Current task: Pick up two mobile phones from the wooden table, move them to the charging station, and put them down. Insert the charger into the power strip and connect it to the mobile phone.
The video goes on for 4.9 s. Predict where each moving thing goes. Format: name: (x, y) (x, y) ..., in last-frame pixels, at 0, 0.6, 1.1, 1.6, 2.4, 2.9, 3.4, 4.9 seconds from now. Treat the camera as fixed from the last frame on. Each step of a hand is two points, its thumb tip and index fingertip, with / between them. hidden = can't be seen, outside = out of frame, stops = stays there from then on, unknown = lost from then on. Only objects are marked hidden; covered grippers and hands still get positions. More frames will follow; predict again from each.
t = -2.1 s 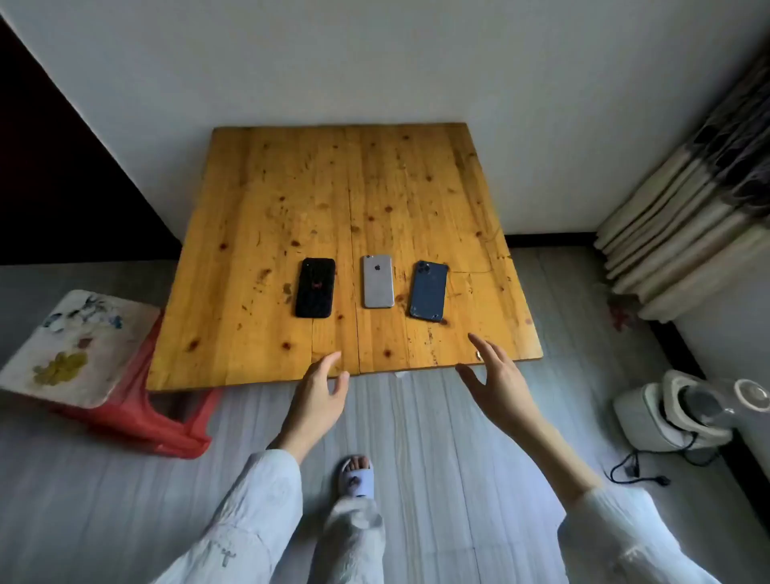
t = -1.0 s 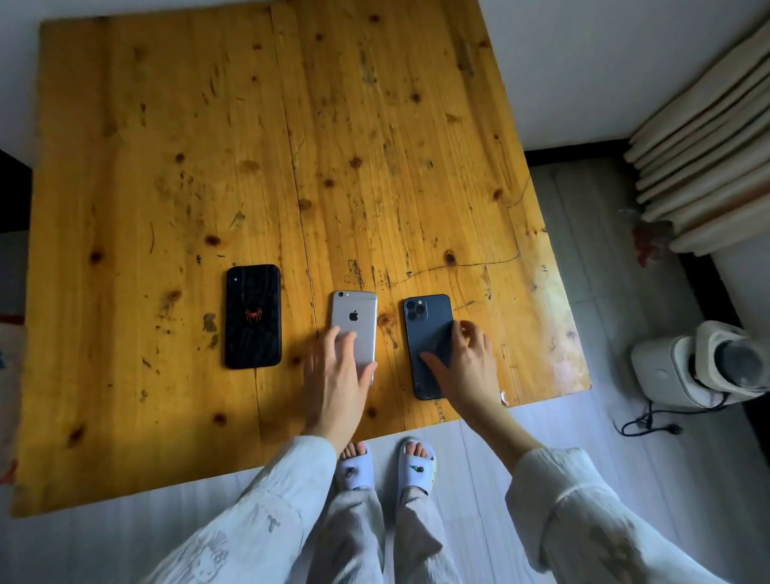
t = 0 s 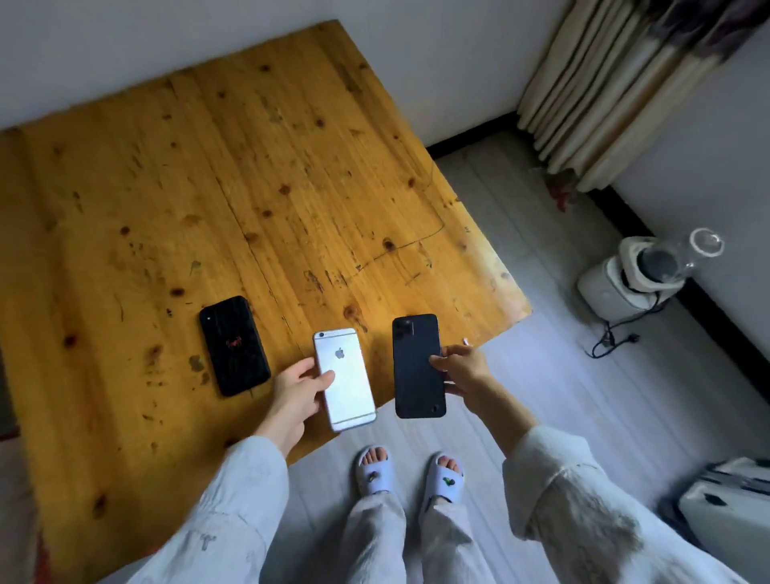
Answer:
silver iPhone: (345, 378) outside outside hidden hidden hidden hidden outside
dark blue iPhone: (417, 366) outside hidden hidden hidden hidden hidden hidden
left hand: (333, 375)/(318, 359) outside/(756, 574) outside unknown
right hand: (431, 359)/(435, 358) outside unknown

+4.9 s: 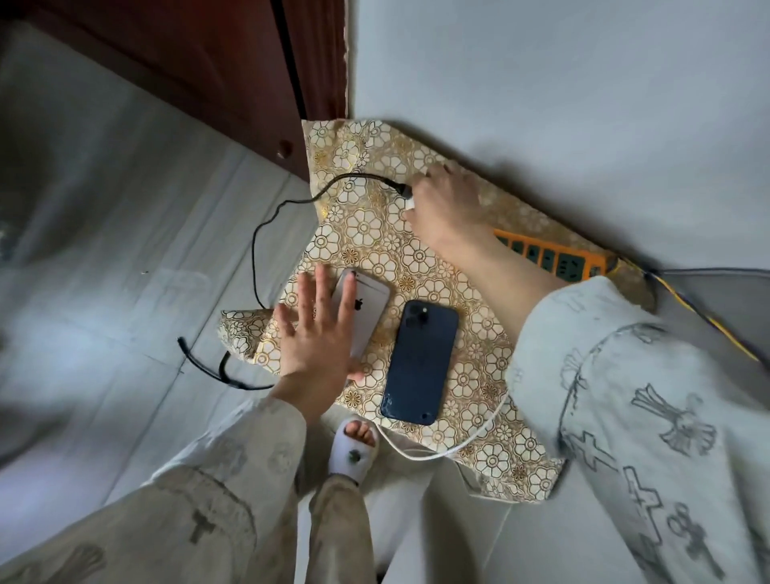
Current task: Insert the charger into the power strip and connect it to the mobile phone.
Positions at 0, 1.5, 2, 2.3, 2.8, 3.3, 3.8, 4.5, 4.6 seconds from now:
small white charger plug: (411, 199) (508, 247) stops
black multi-head charging cable: (256, 235) (331, 190) (323, 204) (324, 208) (346, 205) (346, 259) (299, 242) (268, 264) (272, 263)
left hand: (365, 368)/(341, 270) (366, 372)/(343, 269) (368, 368)/(342, 267) (370, 367)/(342, 265) (366, 368)/(340, 276) (258, 321)/(255, 256) (154, 329)/(169, 328) outside outside
right hand: (414, 206)/(420, 178) (507, 264)/(515, 228) (501, 265)/(504, 231) (498, 270)/(504, 226) (353, 230)/(367, 191) (311, 266)/(294, 267) (364, 321)/(361, 271) (101, 436)/(135, 420) (111, 432)/(142, 422)

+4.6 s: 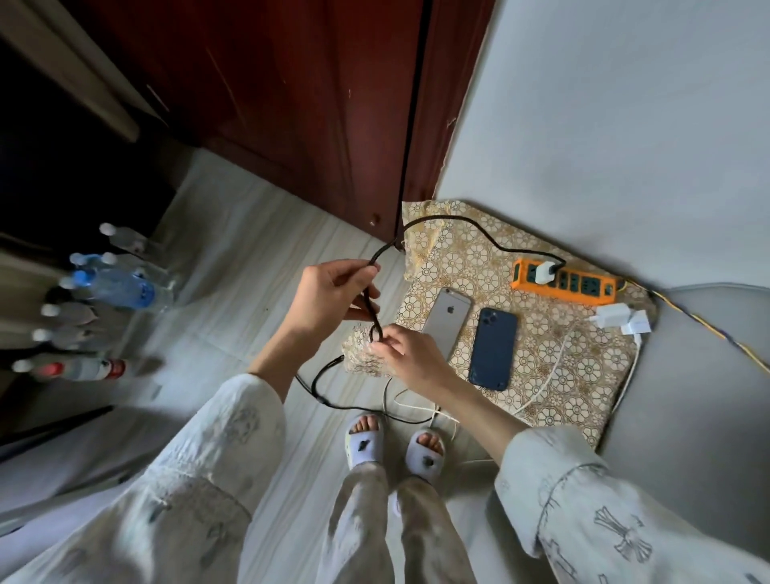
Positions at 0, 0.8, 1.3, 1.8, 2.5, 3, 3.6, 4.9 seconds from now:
black multi-head charging cable: (367, 299) (236, 223) (277, 152) (241, 12) hidden hidden (454, 22) (537, 185)
left hand: (369, 268)/(380, 268) (234, 222)/(247, 232) outside (263, 179)/(315, 193) unknown
right hand: (371, 342)/(372, 346) (378, 264)/(360, 241) (276, 248)/(251, 282) unknown

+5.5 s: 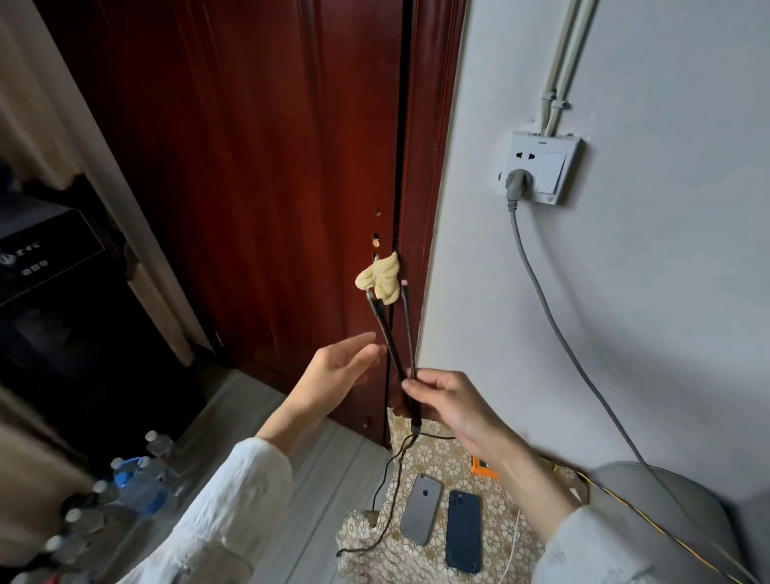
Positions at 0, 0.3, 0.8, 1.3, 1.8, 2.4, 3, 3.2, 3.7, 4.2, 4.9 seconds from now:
silver iPhone: (420, 509) (420, 509) (420, 509) (420, 509) (420, 509) (422, 500) (405, 495) (404, 494) (406, 499) (410, 504) (409, 490)
black multi-head charging cable: (409, 395) (399, 394) (378, 423) (376, 469) (367, 473) (355, 521) (368, 515) (370, 515) (373, 512) (377, 520) (377, 523)
left hand: (376, 346)/(381, 333) (383, 345)/(393, 343) (363, 362)/(370, 359) (349, 442)/(364, 407) (354, 500)/(372, 480) (356, 530)/(363, 525) (375, 517)/(382, 508) (378, 517)/(385, 511) (380, 514)/(389, 510) (382, 521)/(389, 520) (387, 525)/(388, 523)
right hand: (402, 384)/(390, 391) (398, 402)/(387, 411) (406, 381)/(394, 378) (380, 404)/(388, 421) (410, 462)/(407, 474) (400, 502)/(442, 504) (396, 480)/(401, 495) (393, 481)/(399, 494) (398, 483)/(403, 496) (401, 491)/(407, 500) (391, 487)/(400, 491)

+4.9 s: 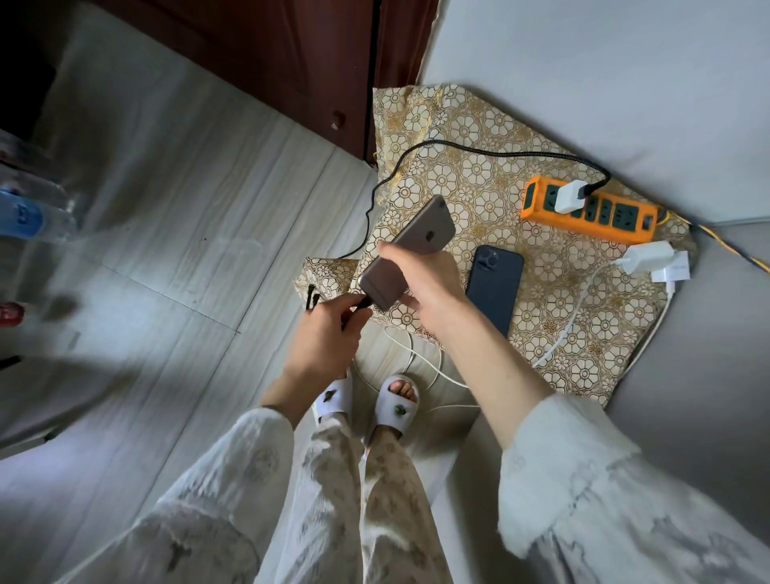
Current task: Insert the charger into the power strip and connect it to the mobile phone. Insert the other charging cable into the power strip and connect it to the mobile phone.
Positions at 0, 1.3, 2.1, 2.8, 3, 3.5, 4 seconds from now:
black multi-head charging cable: (349, 311) (394, 310) stops
large white charger plug: (647, 256) (647, 256) (650, 254) (619, 206) (616, 204) (598, 203) (612, 205)
white charging cable: (445, 376) (445, 376) (515, 373) (553, 370) (557, 366) (578, 362) (584, 361)
left hand: (367, 306)/(369, 299) (374, 311)/(389, 264) (449, 317)/(447, 239) (442, 314)/(450, 239) (447, 314)/(451, 238) (452, 312)/(453, 232) (442, 316)/(450, 237)
right hand: (377, 247)/(394, 250) (424, 252)/(439, 249) (634, 237)/(620, 254) (626, 203)/(631, 197) (618, 197)/(621, 194) (596, 196)/(599, 197) (613, 221)/(650, 209)

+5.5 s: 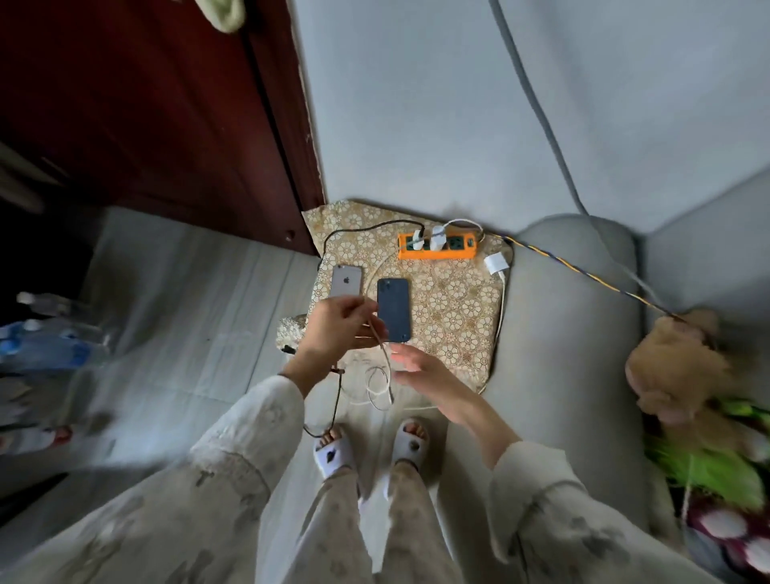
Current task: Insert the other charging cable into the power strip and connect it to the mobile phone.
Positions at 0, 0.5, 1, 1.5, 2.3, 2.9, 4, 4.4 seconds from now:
white charging cable: (379, 343) (439, 283) (404, 233) (342, 164) (390, 206) (405, 252) (347, 260) (377, 217)
left hand: (371, 304)/(380, 313) (375, 237)/(397, 228) (392, 280)/(410, 304) outside (301, 199)/(321, 163) (390, 300)/(399, 329) (232, 136)/(270, 135) (382, 242)/(412, 262)
right hand: (393, 378)/(386, 349) (426, 294)/(425, 315) (526, 94)/(485, 137) (359, 299)/(348, 296) (469, 200)/(460, 198) (443, 156)/(406, 194) (433, 285)/(424, 300) (432, 97)/(384, 143)

